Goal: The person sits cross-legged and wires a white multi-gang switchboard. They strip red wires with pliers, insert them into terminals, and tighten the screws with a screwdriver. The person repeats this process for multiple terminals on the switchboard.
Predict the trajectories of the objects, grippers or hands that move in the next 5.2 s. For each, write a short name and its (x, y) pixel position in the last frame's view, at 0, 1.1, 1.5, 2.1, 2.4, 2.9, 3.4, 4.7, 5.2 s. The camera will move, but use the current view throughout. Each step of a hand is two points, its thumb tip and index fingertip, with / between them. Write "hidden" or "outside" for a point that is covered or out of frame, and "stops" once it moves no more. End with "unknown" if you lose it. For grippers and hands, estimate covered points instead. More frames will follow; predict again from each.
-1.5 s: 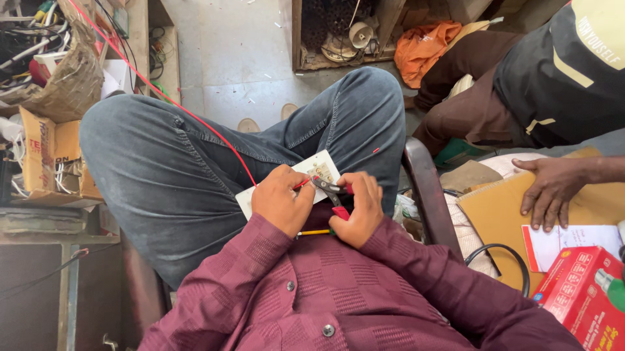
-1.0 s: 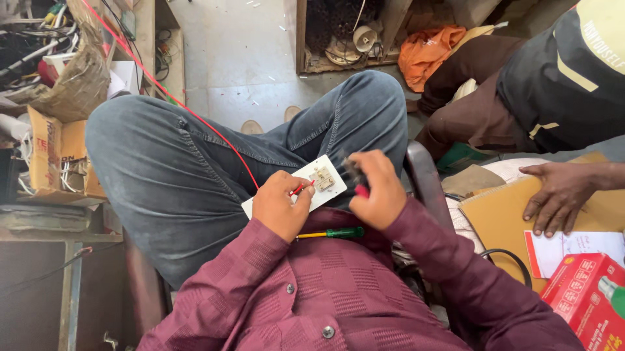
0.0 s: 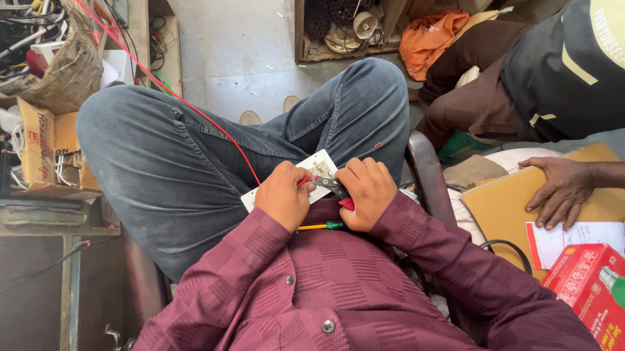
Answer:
white switchboard: (293, 186) (308, 176) (305, 196) (303, 194) (310, 195) (308, 196) (308, 194) (312, 184) (305, 186)
red-handled wire stripping pliers: (338, 190) (369, 129) (367, 135) stops
long red wire: (181, 99) (179, 89) (189, 94) (186, 89) (181, 98) (182, 92) (195, 91) (198, 99) (208, 114)
short red jumper wire: (304, 180) (298, 172) (290, 175) (295, 183) (301, 186) (305, 192) (293, 183) (314, 181) (316, 186)
right hand: (345, 206)/(338, 177) (341, 152)/(345, 127) (317, 193)/(314, 186) (312, 195)/(318, 191) (315, 194)/(317, 190) (316, 194)/(318, 188) (313, 194)/(317, 189) (329, 182)/(329, 177) (332, 189)/(332, 180)

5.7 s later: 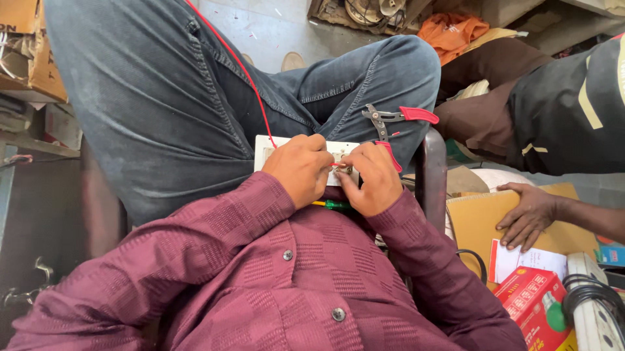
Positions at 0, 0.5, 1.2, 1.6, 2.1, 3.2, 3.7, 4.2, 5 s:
green and yellow screwdriver: (327, 204) (327, 204) (327, 204) (327, 204) (327, 204) (327, 204) (327, 204) (359, 213) (388, 163)
long red wire: (237, 61) (239, 61) (241, 55) (241, 56) (240, 54) (244, 53) (238, 45) (233, 47) (230, 47)
left hand: (324, 171)/(326, 169) (326, 170)/(327, 168) (332, 173)/(328, 170) (332, 173)/(331, 170) (330, 172)/(332, 170) (333, 174)/(347, 160) (340, 178)/(347, 168) (334, 171)/(344, 166) (336, 171)/(340, 167)
right hand: (343, 173)/(344, 163) (342, 172)/(344, 165) (344, 176)/(345, 165) (345, 178)/(350, 169) (346, 176)/(347, 169) (358, 180)/(357, 161) (365, 177)/(368, 165) (373, 220)/(373, 208) (422, 170)/(400, 164)

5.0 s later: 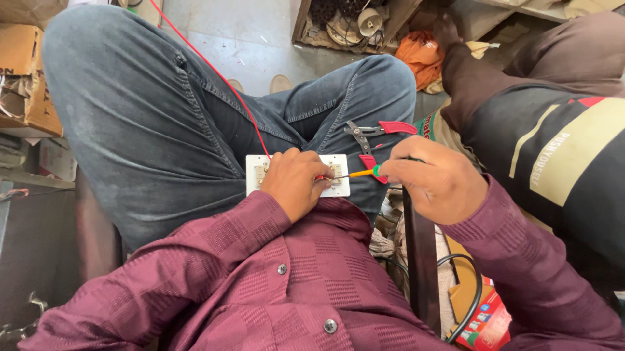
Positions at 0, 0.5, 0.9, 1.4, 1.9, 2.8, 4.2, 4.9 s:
white switchboard: (298, 175) (296, 176) (296, 177) (293, 178) (311, 181) (338, 197) stops
red-handled wire stripping pliers: (371, 138) (371, 138) (371, 138) (371, 138) (371, 138) (374, 144) (391, 141) (391, 141)
green and yellow screwdriver: (374, 172) (369, 172) (348, 182) (336, 188) (383, 179) (330, 220) stops
long red wire: (217, 72) (220, 74) (217, 72) (220, 77) (204, 58) (196, 45) (138, 15) (334, 75)
left hand: (327, 183)/(330, 179) (327, 185)/(329, 181) (322, 185)/(328, 183) (321, 185)/(326, 184) (314, 157)/(320, 143) (286, 164)/(301, 162) (324, 186)/(326, 182) (306, 197)/(316, 183)
right hand: (406, 175)/(385, 171) (408, 177)/(380, 171) (356, 198)/(371, 186) (354, 217)/(347, 205) (403, 175)/(406, 167) (369, 180)/(387, 119) (316, 196)/(311, 194) (320, 193)/(341, 194)

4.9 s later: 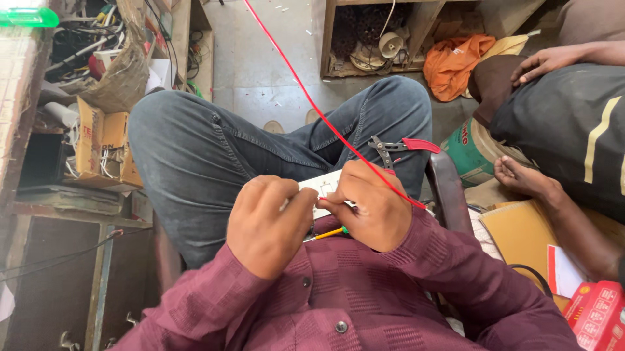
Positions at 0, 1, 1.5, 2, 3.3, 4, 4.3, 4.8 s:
white switchboard: (320, 191) (305, 197) (314, 192) stops
long red wire: (314, 105) (344, 104) (296, 124) (315, 121) (305, 122) (307, 122) (296, 120) (246, 118)
left hand: (306, 208)/(310, 195) (288, 203)/(286, 201) (282, 212)/(289, 206) (287, 206)/(284, 202) (283, 213)/(291, 210) (288, 211)/(291, 195) (284, 215)/(288, 204) (296, 224)/(285, 190)
right hand: (322, 204)/(338, 202) (328, 200)/(327, 193) (320, 214)/(321, 208) (318, 210)/(323, 207) (315, 208)/(319, 204) (312, 211)/(317, 206) (311, 211)/(314, 206) (353, 237)/(343, 222)

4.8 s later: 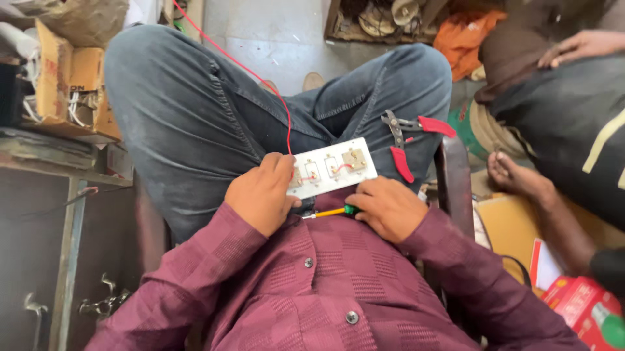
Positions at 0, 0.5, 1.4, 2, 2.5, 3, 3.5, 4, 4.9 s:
white switchboard: (325, 170) (308, 168) (305, 169) (305, 169) (301, 170) (319, 175) (319, 175) (320, 174) (328, 180)
red-handled wire stripping pliers: (407, 134) (407, 134) (407, 134) (407, 134) (407, 134) (407, 134) (408, 142) (407, 163) (394, 186)
green and yellow screwdriver: (345, 211) (350, 207) (329, 203) (315, 210) (351, 204) stops
long red wire: (254, 74) (278, 85) (268, 84) (267, 83) (238, 76) (253, 58) (286, 25) (257, 11) (273, 6)
left hand: (300, 201)/(291, 163) (293, 203)/(287, 184) (286, 203)/(290, 193) (285, 200)/(291, 193) (284, 203)/(269, 180) (300, 157)/(311, 147) (351, 152)/(345, 150) (356, 141)/(355, 137) (376, 152)/(371, 143)
right hand: (359, 220)/(350, 204) (377, 213)/(367, 202) (378, 218)/(343, 199) (345, 229)/(332, 207) (361, 212)/(352, 196) (386, 172)/(399, 123) (393, 176)/(421, 121) (412, 189)/(410, 151) (405, 207)/(396, 174)

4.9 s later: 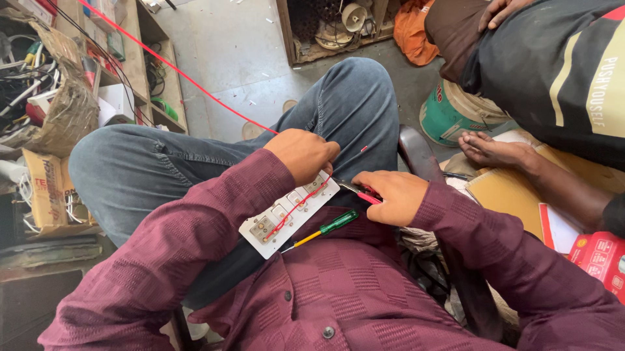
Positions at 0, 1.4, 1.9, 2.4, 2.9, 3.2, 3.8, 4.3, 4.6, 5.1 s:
red-handled wire stripping pliers: (361, 193) (359, 182) (371, 172) (314, 197) (296, 201) (300, 199) (332, 177) (351, 198) (337, 204) (336, 201)
long red wire: (186, 76) (201, 58) (141, 50) (60, 146) (80, 113) (33, 127) (114, 120) (135, 109) (110, 131) (114, 128)
cut length of red wire: hidden (291, 197) (291, 197) (291, 197) (291, 197) (291, 197) (291, 197) (313, 187) (293, 192) (293, 190)
left hand: (328, 169)/(321, 161) (333, 163)/(334, 150) (327, 135)/(325, 131) (259, 189)/(269, 177) (265, 204)/(272, 194) (271, 206)/(263, 195) (292, 199)/(273, 192) (318, 188)/(317, 184) (308, 194)/(309, 187) (309, 193)/(306, 187)
right hand: (371, 212)/(357, 182) (368, 199)/(361, 179) (366, 193)/(347, 170) (323, 216)/(295, 171) (310, 221)/(281, 177) (309, 218)/(290, 180) (338, 208)/(309, 164) (356, 218)/(342, 174) (347, 224)/(328, 182) (345, 219)/(334, 186)

